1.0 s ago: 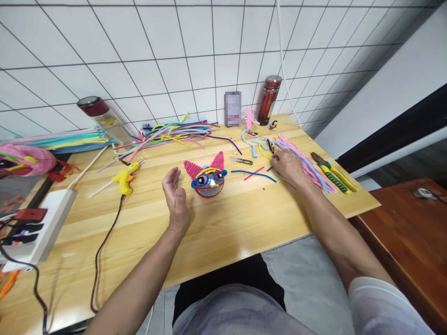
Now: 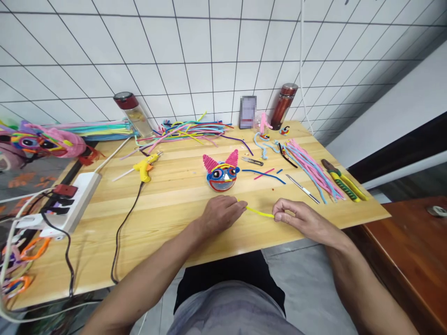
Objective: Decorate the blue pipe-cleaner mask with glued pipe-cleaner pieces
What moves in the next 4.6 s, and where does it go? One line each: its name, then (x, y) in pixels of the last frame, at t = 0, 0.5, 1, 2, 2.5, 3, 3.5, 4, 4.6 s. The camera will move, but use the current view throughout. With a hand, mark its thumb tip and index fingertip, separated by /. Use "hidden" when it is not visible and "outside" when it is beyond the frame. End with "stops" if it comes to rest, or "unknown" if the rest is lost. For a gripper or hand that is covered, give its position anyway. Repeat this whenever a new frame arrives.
yellow pipe cleaner: (261, 213) (250, 201) (252, 201) (259, 221) (262, 220) (261, 213) (265, 205) (278, 195) (273, 156)
pliers with yellow-green handles: (341, 180) (341, 180) (341, 180) (341, 180) (341, 180) (341, 180) (338, 178) (405, 165) (263, 211)
left hand: (244, 208)/(246, 204) (241, 205)/(241, 205) (241, 203)/(240, 206) (246, 206)/(247, 205) (243, 203)/(242, 205) (242, 206)/(242, 208) (241, 203)/(243, 206) (243, 201)/(240, 204) (234, 183)/(235, 188)
right hand: (274, 213)/(277, 218) (251, 202)/(248, 203) (248, 202)/(248, 205) (247, 206)/(250, 209) (246, 206)/(250, 209) (265, 198)/(265, 198) (335, 181)/(343, 180) (385, 183)/(369, 183) (263, 234)/(257, 227)

